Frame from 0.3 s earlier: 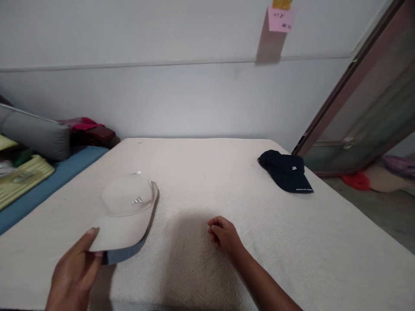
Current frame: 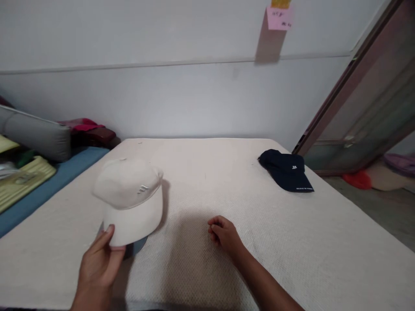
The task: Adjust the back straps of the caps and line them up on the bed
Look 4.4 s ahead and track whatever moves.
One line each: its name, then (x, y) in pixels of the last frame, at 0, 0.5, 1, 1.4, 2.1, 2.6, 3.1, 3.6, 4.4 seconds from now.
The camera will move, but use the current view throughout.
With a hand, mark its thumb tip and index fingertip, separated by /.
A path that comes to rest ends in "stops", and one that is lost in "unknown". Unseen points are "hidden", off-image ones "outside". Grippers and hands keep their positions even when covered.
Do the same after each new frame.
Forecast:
beige baseball cap: (130, 199) (202, 206) (234, 260) (248, 289) (257, 283) (265, 278) (267, 276) (282, 292) (282, 296)
left hand: (119, 227)/(117, 219) (187, 229)/(182, 209) (182, 231)/(192, 225) (213, 249)/(214, 231) (238, 226)/(243, 228) (247, 221)/(250, 227) (236, 215)/(238, 218) (252, 235)/(250, 240) (249, 241)/(244, 236)
right hand: (213, 228)/(210, 224) (241, 201)/(227, 210) (255, 230)/(247, 228) (267, 251)/(249, 246) (268, 211)/(260, 210) (267, 215)/(255, 221) (285, 210)/(281, 211) (277, 225)/(276, 228) (269, 236)/(273, 244)

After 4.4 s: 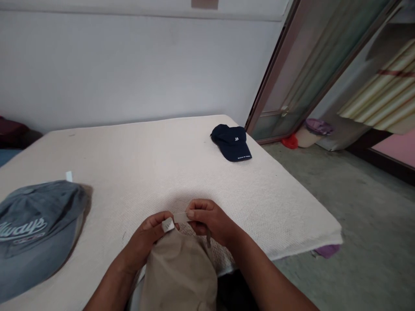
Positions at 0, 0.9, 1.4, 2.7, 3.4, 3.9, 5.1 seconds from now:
left hand: (171, 223)/(172, 219) (170, 223)/(175, 221) (172, 225)/(177, 222) (174, 218)/(171, 221) (171, 224)/(174, 223) (175, 226)/(176, 224) (171, 224)/(168, 230)
right hand: (188, 213)/(192, 220) (185, 218)/(188, 222) (186, 220)/(188, 226) (180, 220)/(187, 227) (181, 223)/(186, 229) (175, 233)/(177, 222) (177, 236)/(176, 224)

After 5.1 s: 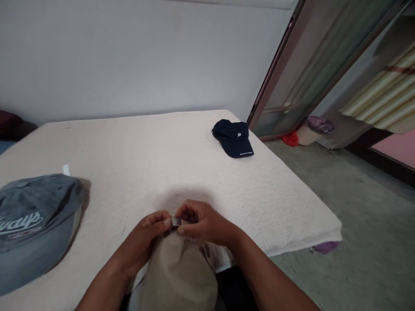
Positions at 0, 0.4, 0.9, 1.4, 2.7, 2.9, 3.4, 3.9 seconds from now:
beige baseball cap: (180, 275) (167, 258) (174, 239) (158, 233) outside outside outside outside
left hand: (173, 220)/(169, 226) (144, 210)/(148, 204) (144, 194)/(148, 191) (132, 189)/(140, 185) (127, 258)/(136, 246) (139, 259)/(140, 261) (153, 248)/(148, 255) (157, 250)/(154, 256)
right hand: (179, 232)/(178, 220) (193, 211)/(194, 215) (198, 178)/(192, 184) (180, 199)/(178, 198) (181, 260)/(180, 261) (161, 263)/(159, 258) (155, 263)/(152, 242) (163, 264)/(158, 246)

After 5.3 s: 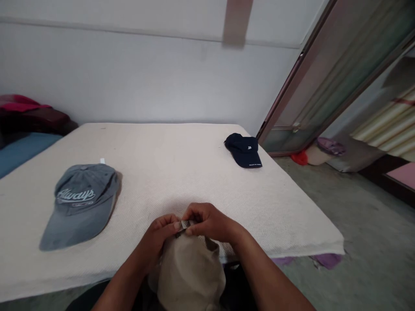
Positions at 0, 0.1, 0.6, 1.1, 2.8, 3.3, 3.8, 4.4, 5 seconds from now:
beige baseball cap: (190, 270) (190, 271) (190, 272) (190, 271) (195, 239) (172, 205) (169, 189) (216, 146) (218, 149)
left hand: (181, 225)/(177, 231) (178, 222)/(175, 230) (183, 222)/(181, 225) (183, 224)/(179, 223) (171, 210)/(174, 204) (143, 188)/(146, 174) (146, 186)/(146, 177) (169, 189)/(169, 186) (165, 192)/(164, 190)
right hand: (188, 234)/(185, 223) (188, 234)/(185, 223) (187, 234)/(184, 226) (186, 234)/(182, 223) (218, 183)/(217, 180) (208, 186)/(202, 188) (205, 196)/(200, 196) (228, 153)/(232, 158) (236, 165)/(239, 167)

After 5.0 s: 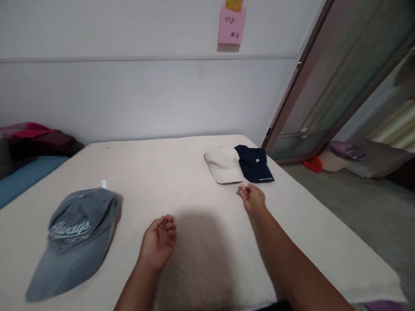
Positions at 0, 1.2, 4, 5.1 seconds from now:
gray-blue "Always" cap: (77, 238) hidden (194, 282) (193, 304)
right hand: (245, 181)/(249, 184) (182, 225)/(181, 221) unknown

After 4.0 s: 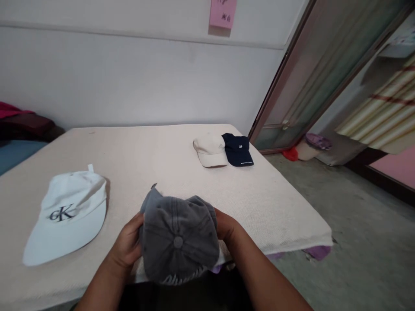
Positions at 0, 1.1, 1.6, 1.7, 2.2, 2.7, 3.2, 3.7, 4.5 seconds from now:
gray-blue "Always" cap: (179, 238) (177, 254) (184, 245) (185, 247) (191, 244) (190, 244) (189, 246) (188, 246) (185, 248)
left hand: (151, 213)/(156, 210) (166, 209)/(169, 201) (174, 194)/(178, 197) (177, 195)/(179, 197) (180, 196)/(184, 207) (182, 200)/(183, 210) (181, 199)/(183, 204) (180, 199)/(181, 208) (180, 199)/(181, 208)

